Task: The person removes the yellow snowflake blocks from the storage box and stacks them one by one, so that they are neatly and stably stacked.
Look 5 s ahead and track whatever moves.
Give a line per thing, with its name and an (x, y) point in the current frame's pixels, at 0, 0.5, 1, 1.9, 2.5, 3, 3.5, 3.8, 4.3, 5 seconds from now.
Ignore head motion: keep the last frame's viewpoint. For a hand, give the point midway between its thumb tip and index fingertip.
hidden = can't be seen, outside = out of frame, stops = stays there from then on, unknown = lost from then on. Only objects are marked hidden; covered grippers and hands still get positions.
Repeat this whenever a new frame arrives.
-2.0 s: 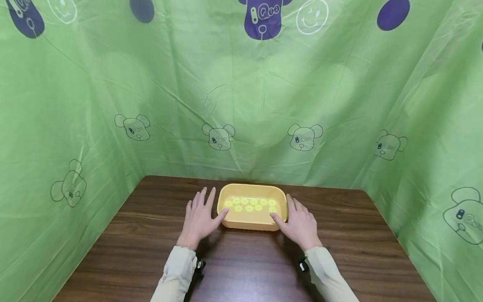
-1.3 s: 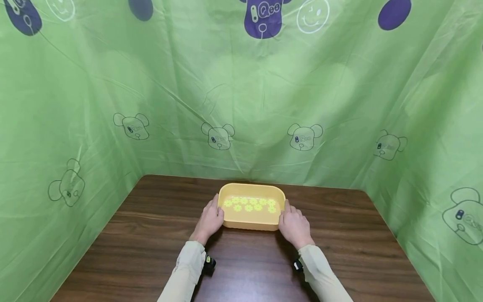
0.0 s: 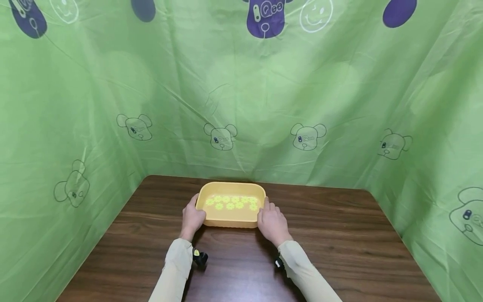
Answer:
yellow snowflake block: (239, 206) (239, 206) (239, 206) (237, 205) (237, 204) (256, 184) (293, 207) (291, 214) stops
right hand: (263, 204) (259, 202) (240, 204) (242, 206) (240, 206) (255, 186) (294, 207) (293, 215) (291, 217) (290, 217)

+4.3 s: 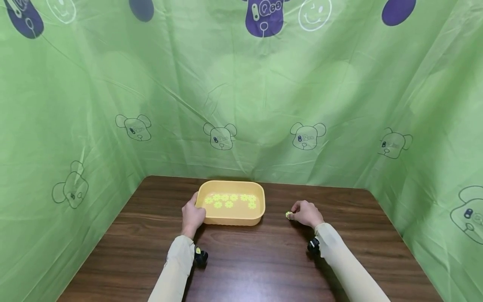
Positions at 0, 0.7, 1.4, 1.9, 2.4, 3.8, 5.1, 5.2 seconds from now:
yellow snowflake block: (229, 204) (229, 204) (229, 204) (229, 204) (227, 204) (235, 197) (289, 213) (289, 213)
right hand: (291, 216) (290, 217) (255, 182) (229, 197) (227, 207) (234, 198) (289, 213) (289, 213)

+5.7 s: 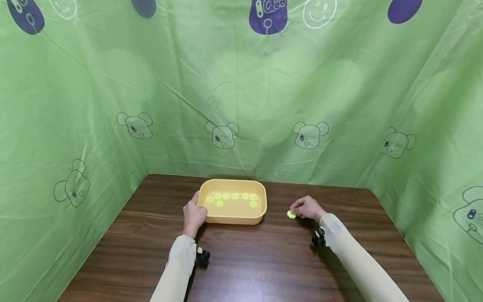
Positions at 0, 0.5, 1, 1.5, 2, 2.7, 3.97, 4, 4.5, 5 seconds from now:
right hand: (292, 213) (292, 213) (293, 213) (279, 200) (246, 181) (217, 198) (218, 206) (218, 206) (219, 206) (222, 201)

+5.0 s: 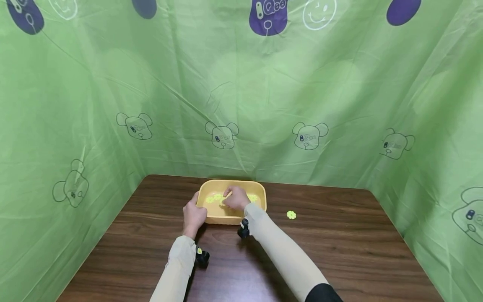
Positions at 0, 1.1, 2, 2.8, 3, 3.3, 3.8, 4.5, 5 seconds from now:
yellow snowflake block: (223, 200) (281, 183) (292, 210) (292, 214) stops
right hand: (221, 201) (282, 182) (292, 210) (291, 213) (292, 214) (292, 214) (292, 215) (292, 215) (288, 208)

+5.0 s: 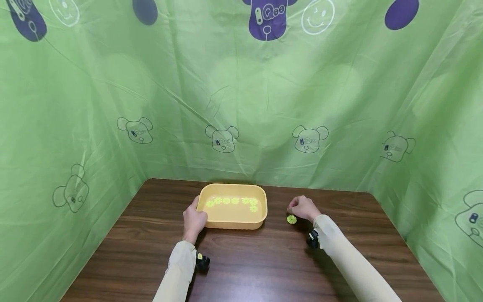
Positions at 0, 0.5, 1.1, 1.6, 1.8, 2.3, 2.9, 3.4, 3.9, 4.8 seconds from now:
yellow snowflake block: (235, 200) (235, 200) (235, 200) (234, 201) (235, 200) (235, 200) (235, 200) (239, 196) (276, 185) (293, 212)
right hand: (289, 212) (261, 185) (237, 198) (234, 202) (235, 204) (236, 205) (236, 205) (240, 197) (277, 184) (294, 212)

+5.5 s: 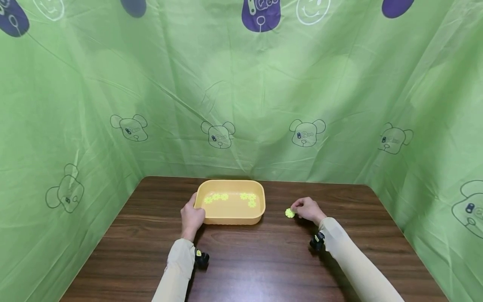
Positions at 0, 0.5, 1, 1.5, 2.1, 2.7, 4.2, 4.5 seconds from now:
right hand: (292, 211) (288, 214) (289, 215) (289, 215) (286, 213) (255, 181) (243, 197) (243, 197)

